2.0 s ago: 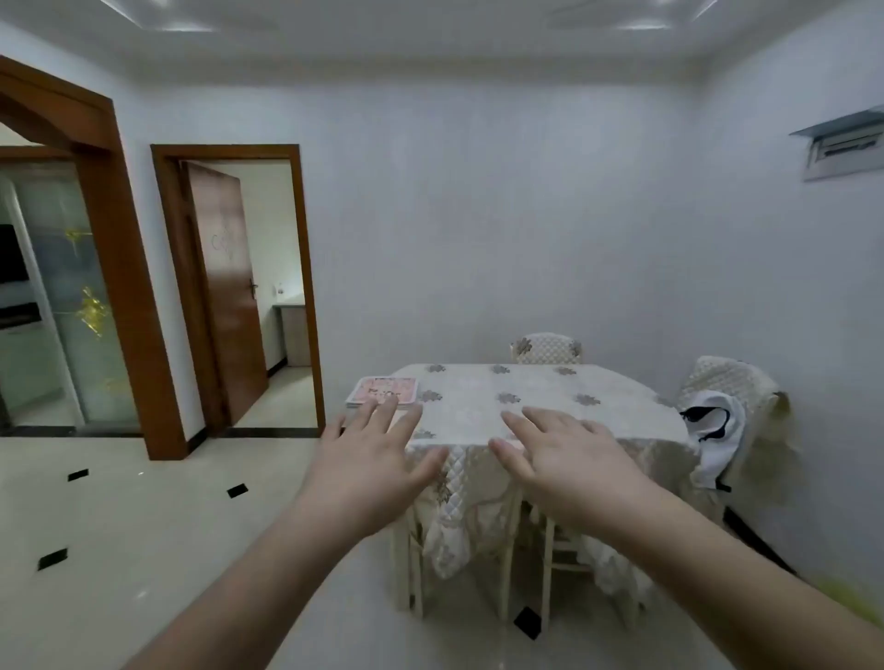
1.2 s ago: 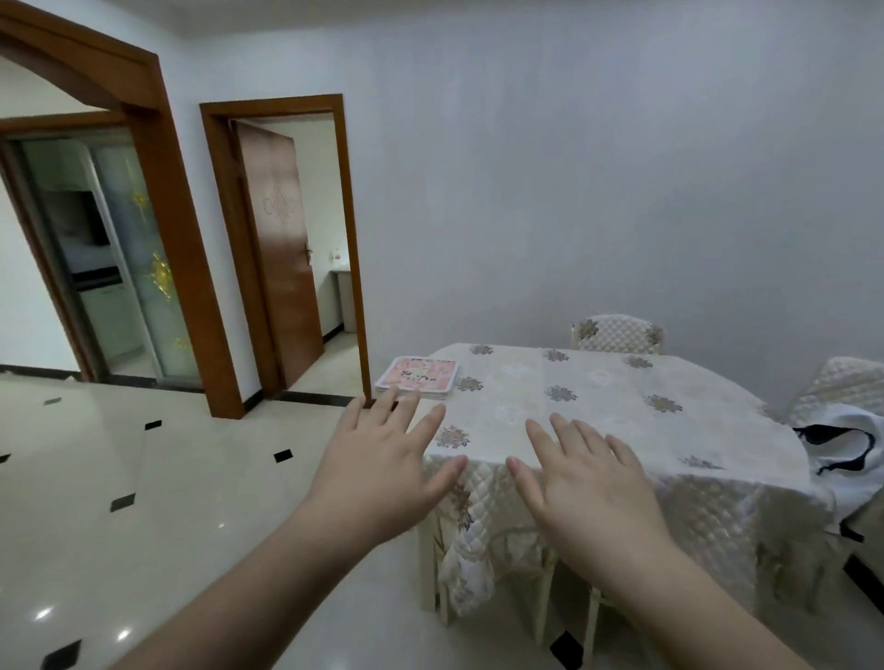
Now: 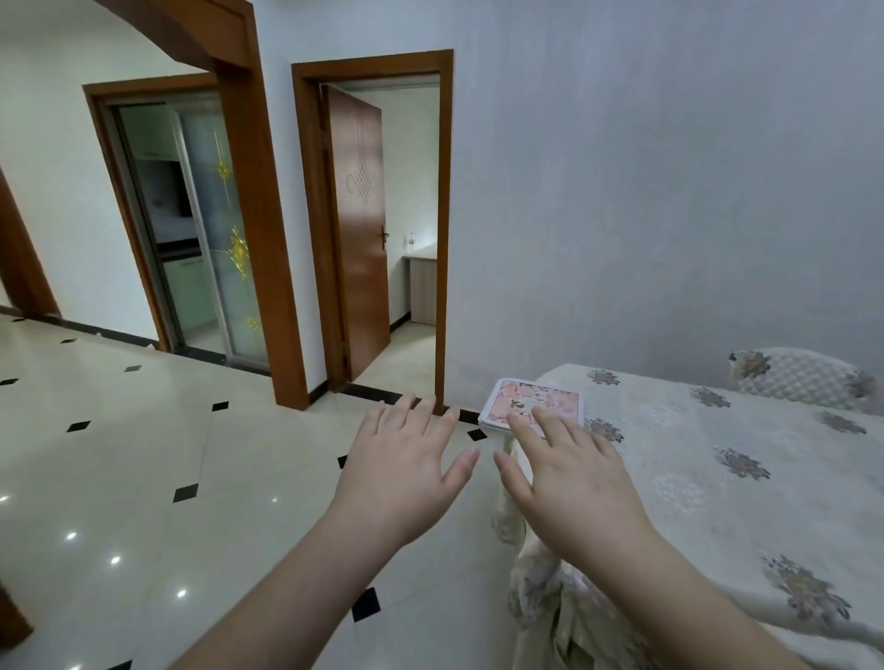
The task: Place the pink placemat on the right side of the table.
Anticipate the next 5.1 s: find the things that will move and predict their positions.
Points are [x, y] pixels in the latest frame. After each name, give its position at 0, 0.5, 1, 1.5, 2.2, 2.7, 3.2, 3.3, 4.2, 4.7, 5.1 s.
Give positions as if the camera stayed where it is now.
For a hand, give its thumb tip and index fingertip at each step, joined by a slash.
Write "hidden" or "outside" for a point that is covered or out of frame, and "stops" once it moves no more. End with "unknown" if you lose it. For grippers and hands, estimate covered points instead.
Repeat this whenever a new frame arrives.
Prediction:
left hand: [477, 438]/[461, 390] [516, 347]/[501, 326] [454, 314]/[448, 298] [405, 293]/[406, 285] [475, 296]/[478, 292] [495, 308]/[499, 312] [521, 314]/[531, 319] [526, 325]/[536, 331] [529, 380]/[542, 389] [519, 391]/[534, 400] [528, 383]/[548, 387]
right hand: [503, 450]/[507, 405] [537, 345]/[539, 340] [460, 308]/[471, 299] [431, 303]/[441, 293] [492, 303]/[501, 300] [512, 305]/[527, 307] [518, 338]/[534, 346] [520, 348]/[537, 355] [524, 399]/[541, 409] [517, 406]/[531, 421] [523, 406]/[542, 422]

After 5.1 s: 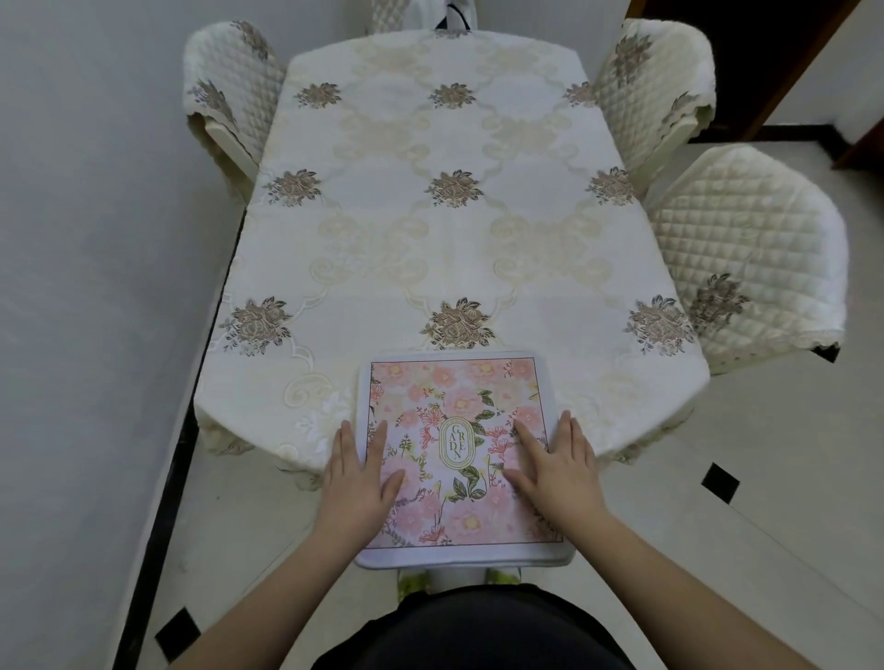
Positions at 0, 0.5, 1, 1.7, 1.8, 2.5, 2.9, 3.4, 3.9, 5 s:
pink floral placemat: [459, 445] [459, 445] [456, 446] [449, 446] [453, 444] [580, 483] [800, 583] outside outside outside
left hand: [400, 467]/[379, 422] [394, 461]/[372, 420] [359, 453]/[335, 421] [364, 457]/[347, 407] [363, 451]/[349, 401] [494, 470]/[480, 387] [713, 536]/[711, 442] outside [871, 413]/[875, 342] outside
right hand: [505, 460]/[521, 416] [499, 459]/[542, 405] [527, 451]/[545, 409] [524, 460]/[556, 409] [533, 463]/[568, 411] [697, 551]/[759, 503] outside outside outside outside

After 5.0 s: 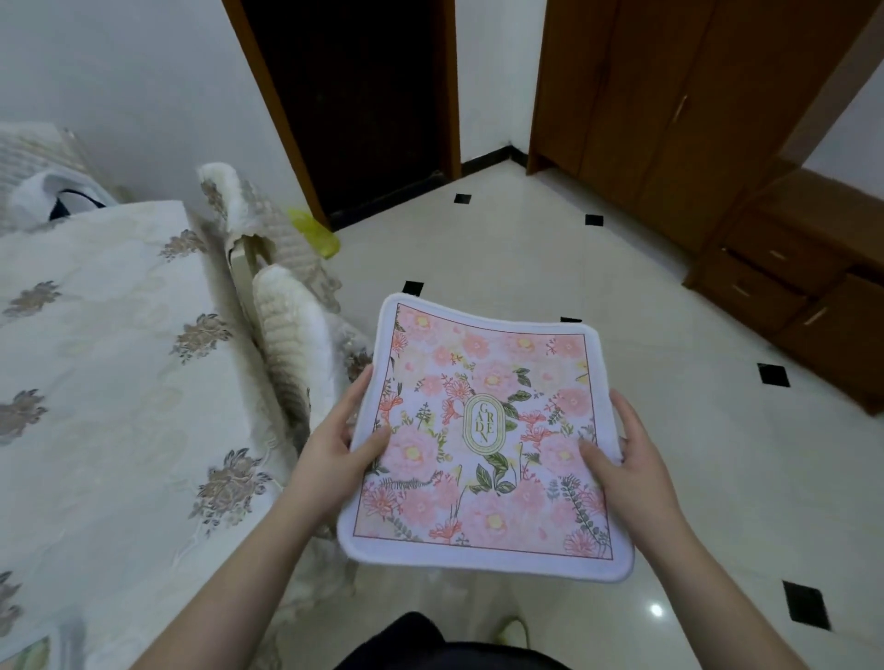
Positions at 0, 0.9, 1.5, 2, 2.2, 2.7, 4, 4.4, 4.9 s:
pink floral placemat: [483, 423] [391, 286] [368, 229] [279, 262] [234, 279] [173, 366] [160, 464] [154, 459] [154, 460]
left hand: [389, 426]/[371, 363] [314, 300]/[282, 263] [318, 247]/[276, 225] [240, 299]/[183, 292] [198, 325]/[135, 329] [156, 424]/[94, 454] [173, 509]/[137, 544] [124, 504]/[81, 539] [100, 496]/[71, 522]
right hand: [579, 441]/[606, 391] [458, 265]/[467, 226] [421, 195]/[413, 167] [320, 216]/[299, 190] [268, 228]/[241, 195] [180, 302]/[145, 288] [148, 402]/[139, 403] [122, 430]/[95, 439] [100, 491]/[66, 509]

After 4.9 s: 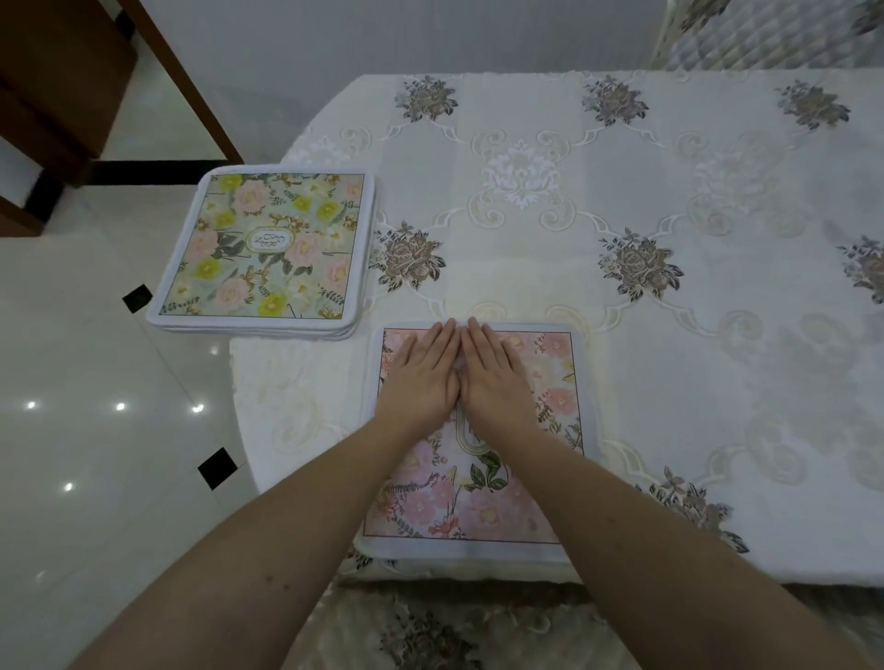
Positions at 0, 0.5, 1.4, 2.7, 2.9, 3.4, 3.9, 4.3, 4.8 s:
left hand: [456, 365]/[454, 330] [444, 372]/[435, 327] [417, 387]/[410, 347] [431, 477]/[426, 433] [453, 514]/[451, 462] [411, 526]/[406, 470] [392, 545]/[382, 467] [403, 554]/[385, 512] [346, 655]/[321, 560]
right hand: [464, 365]/[468, 328] [492, 361]/[510, 321] [484, 388]/[498, 350] [495, 467]/[515, 419] [463, 507]/[472, 475] [528, 527]/[535, 472] [557, 525]/[565, 469] [556, 534]/[563, 476] [453, 615]/[475, 552]

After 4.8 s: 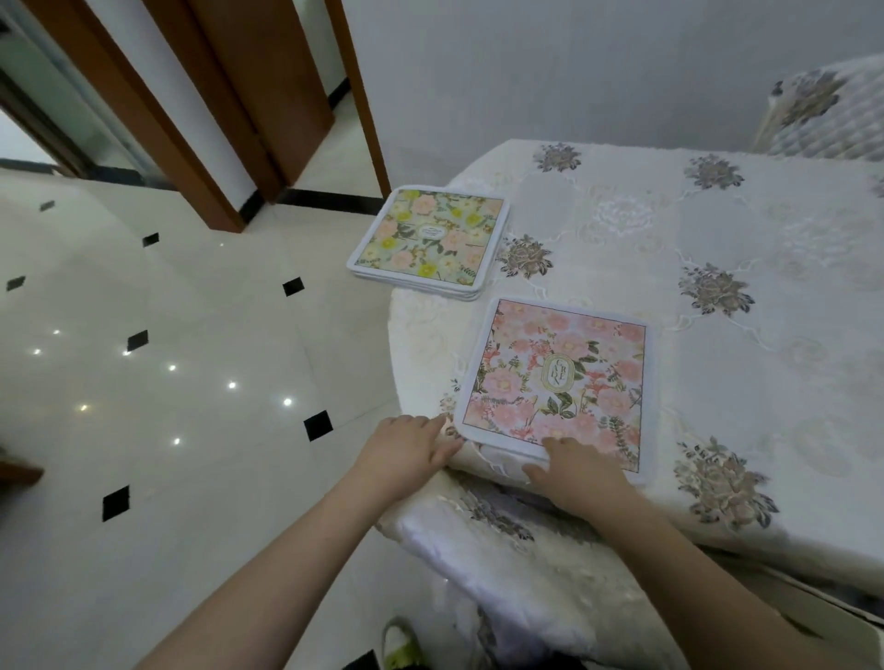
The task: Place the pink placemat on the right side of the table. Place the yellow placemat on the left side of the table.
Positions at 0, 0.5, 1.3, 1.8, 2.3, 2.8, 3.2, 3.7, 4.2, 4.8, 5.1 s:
left hand: [462, 438]/[443, 409] [243, 500]/[272, 455] [80, 539]/[132, 477] [159, 391]/[185, 364] [146, 340]/[150, 309] [89, 294]/[116, 276] [124, 260]/[158, 247] [228, 199]/[254, 196] [287, 169]/[314, 171] [319, 152]/[351, 161] [338, 155]/[376, 167]
right hand: [526, 460]/[545, 441] [383, 454]/[409, 414] [192, 520]/[244, 471] [257, 404]/[287, 370] [204, 333]/[212, 289] [164, 299]/[196, 272] [193, 274]/[228, 259] [273, 216]/[303, 213] [333, 212]/[361, 209] [353, 181]/[384, 177] [372, 201]/[403, 205]

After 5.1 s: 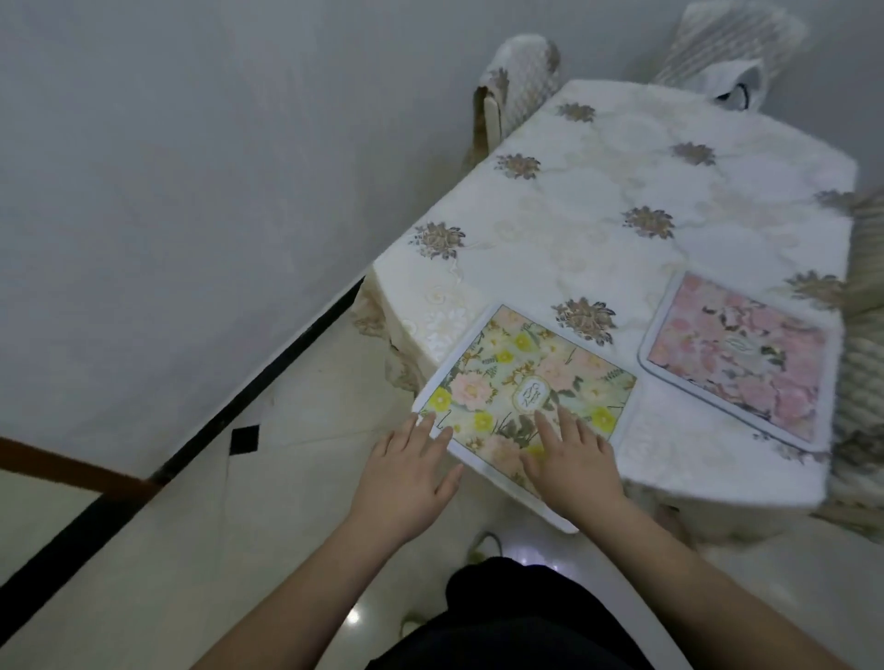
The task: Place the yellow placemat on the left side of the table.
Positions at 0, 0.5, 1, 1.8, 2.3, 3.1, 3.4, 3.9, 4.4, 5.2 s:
yellow floral placemat: [530, 397] [530, 397] [530, 397] [530, 397] [530, 397] [532, 384] [507, 364] [366, 333] [229, 294] [299, 215]
left hand: [459, 465]/[451, 419] [512, 401]/[507, 374] [515, 401]/[534, 388] [472, 382]/[481, 338] [470, 373]/[486, 336] [467, 347]/[476, 329] [433, 333]/[437, 298] [287, 327]/[282, 295] [144, 300]/[134, 265] [231, 206]/[229, 176]
right hand: [521, 446]/[538, 405] [552, 440]/[572, 410] [551, 448]/[564, 439] [563, 422]/[609, 422] [572, 437]/[602, 427] [610, 433]/[636, 420] [570, 400]/[603, 375] [429, 343]/[457, 309] [286, 293]/[303, 262] [351, 220]/[372, 198]

